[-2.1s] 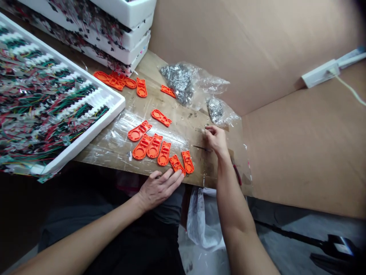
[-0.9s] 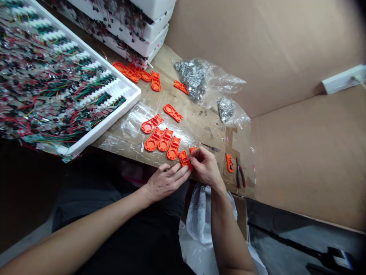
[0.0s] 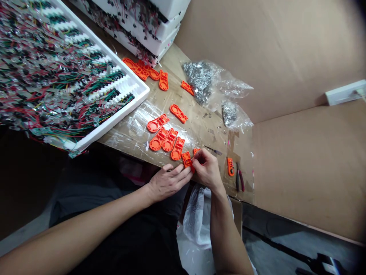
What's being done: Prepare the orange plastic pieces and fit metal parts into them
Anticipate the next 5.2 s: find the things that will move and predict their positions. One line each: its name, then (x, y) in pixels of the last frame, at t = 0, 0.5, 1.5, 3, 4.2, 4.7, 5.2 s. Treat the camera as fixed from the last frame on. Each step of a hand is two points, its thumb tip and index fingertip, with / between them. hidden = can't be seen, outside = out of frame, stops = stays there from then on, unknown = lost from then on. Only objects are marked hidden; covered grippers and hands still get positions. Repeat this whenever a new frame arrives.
orange plastic piece: (188, 160) (186, 159) (188, 162) (196, 154) stops
orange plastic piece: (178, 149) (178, 149) (178, 149) (181, 150) (180, 159) stops
left hand: (183, 181)/(193, 174) (183, 181)/(190, 175) (182, 181)/(192, 175) (174, 171)/(181, 162) (181, 175)/(184, 169) (181, 175)/(183, 179) (176, 174)/(185, 169)
right hand: (194, 160)/(195, 161) (192, 160)/(191, 163) (191, 159)/(193, 165) (202, 147)/(201, 144) (190, 166)/(191, 161) (184, 177)/(183, 181) (184, 156)/(186, 162)

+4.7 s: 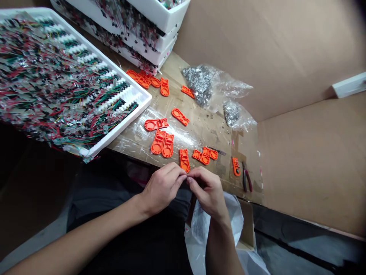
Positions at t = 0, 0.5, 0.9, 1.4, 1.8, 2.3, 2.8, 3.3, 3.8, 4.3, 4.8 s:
left hand: (185, 176)/(187, 179) (180, 175)/(188, 170) (179, 175)/(187, 171) (180, 176)/(183, 176) (180, 176)/(186, 172) (186, 165)/(184, 163) (187, 155)/(183, 156) (187, 156)/(186, 157) (186, 170)/(186, 169) (183, 177)/(185, 173) (183, 177)/(184, 175)
right hand: (188, 178)/(187, 181) (187, 158)/(189, 163) (185, 158)/(188, 163) (184, 158)/(186, 164) (186, 157)/(190, 161) (227, 131)/(227, 133) (223, 129)/(224, 131) (192, 167)/(190, 165) (191, 160)/(191, 160) (190, 160)/(193, 161) (191, 161)/(194, 162)

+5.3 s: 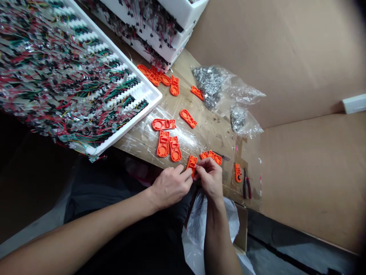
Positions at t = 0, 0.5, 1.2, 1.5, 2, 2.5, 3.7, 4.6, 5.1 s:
orange plastic piece: (192, 166) (190, 165) (191, 164) (191, 167) (190, 166) (191, 165) (218, 173) (221, 177) (221, 177)
orange plastic piece: (175, 149) (175, 149) (175, 149) (175, 149) (175, 149) (175, 149) (175, 149) (179, 154) (186, 157)
left hand: (188, 182)/(188, 179) (188, 182)/(188, 180) (188, 182)/(189, 179) (188, 182)/(189, 179) (187, 182)/(189, 178) (188, 182)/(189, 179) (186, 180)/(191, 176) (181, 175)/(182, 162) (185, 181)/(190, 168)
right hand: (195, 165)/(199, 166) (196, 167)/(199, 167) (196, 168)/(196, 167) (196, 166)/(197, 166) (197, 165)/(199, 169) (196, 166)/(198, 172) (196, 168)/(200, 172) (211, 127)/(210, 128) (212, 126)/(212, 129)

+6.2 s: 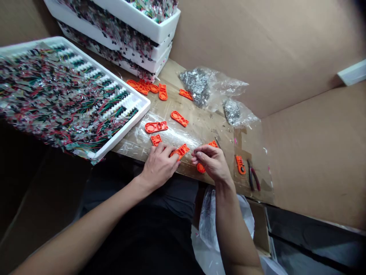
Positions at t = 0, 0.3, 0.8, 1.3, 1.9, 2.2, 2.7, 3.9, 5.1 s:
left hand: (180, 161)/(177, 159) (176, 154)/(177, 151) (174, 153)/(177, 134) (174, 153)/(177, 134) (174, 153)/(177, 136) (174, 154)/(177, 137) stops
right hand: (197, 153)/(196, 151) (188, 148)/(188, 150) (186, 146)/(185, 150) (185, 148)/(184, 153) (184, 146)/(186, 150) (185, 147)/(186, 150) (184, 146)/(185, 148) (195, 134)/(194, 137) (230, 132)/(230, 133)

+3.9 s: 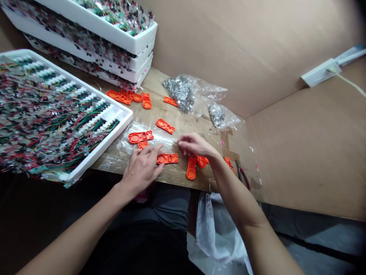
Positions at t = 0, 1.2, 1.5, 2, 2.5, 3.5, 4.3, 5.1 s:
orange plastic piece: (168, 159) (170, 157) (169, 157) (169, 158) (172, 169) (171, 167) (172, 170) (174, 170)
left hand: (162, 162)/(165, 145) (162, 162)/(165, 147) (163, 162)/(165, 148) (168, 173)/(167, 167) (173, 188)/(178, 180) (171, 189)/(176, 182) (172, 189)/(177, 182) (170, 188)/(179, 182)
right hand: (181, 141)/(181, 143) (217, 135)/(217, 135) (218, 136)/(219, 137) (211, 141)/(212, 141) (177, 166)/(179, 167) (177, 166)/(178, 170) (176, 167)/(179, 173) (179, 167)/(181, 173)

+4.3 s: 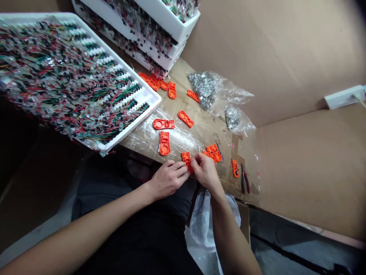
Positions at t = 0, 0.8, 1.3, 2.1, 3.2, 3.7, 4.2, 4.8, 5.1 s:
orange plastic piece: (187, 161) (191, 162) (201, 164) stops
orange plastic piece: (165, 144) (165, 144) (178, 149) (179, 152) stops
left hand: (186, 178)/(191, 173) (185, 176)/(194, 173) (175, 160)/(177, 157) (178, 161)/(177, 158) (176, 155)/(173, 155) stops
right hand: (192, 159)/(193, 165) (194, 160)/(195, 165) (220, 124)/(218, 124) (187, 150)/(186, 150) (184, 149)/(184, 153) (185, 150)/(183, 154) (185, 149)/(185, 153) (187, 144)/(186, 148) (184, 150)/(185, 153)

